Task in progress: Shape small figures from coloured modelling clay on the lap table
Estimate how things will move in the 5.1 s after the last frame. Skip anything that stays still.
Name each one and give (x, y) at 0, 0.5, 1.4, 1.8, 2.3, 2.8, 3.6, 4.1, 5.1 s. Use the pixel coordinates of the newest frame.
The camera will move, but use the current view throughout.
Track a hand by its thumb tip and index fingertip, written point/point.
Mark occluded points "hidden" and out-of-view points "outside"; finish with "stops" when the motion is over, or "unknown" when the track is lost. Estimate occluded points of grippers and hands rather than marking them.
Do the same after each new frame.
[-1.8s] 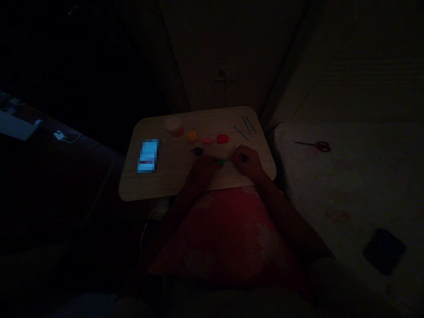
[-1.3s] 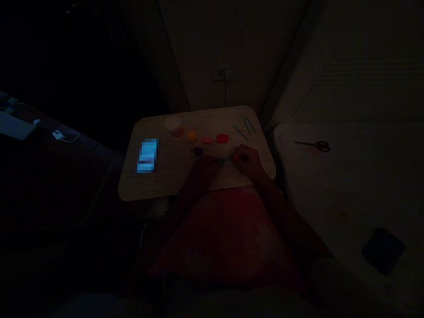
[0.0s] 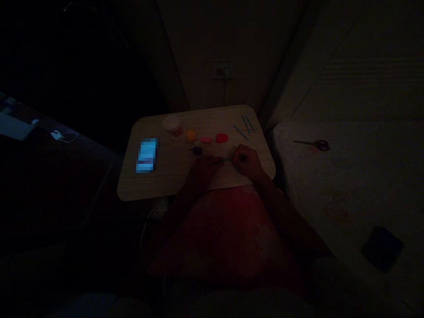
right hand: (236, 160)/(235, 162) (234, 161)/(235, 163) (230, 156)/(230, 158) (231, 158)/(224, 156) (232, 159)/(225, 159) stops

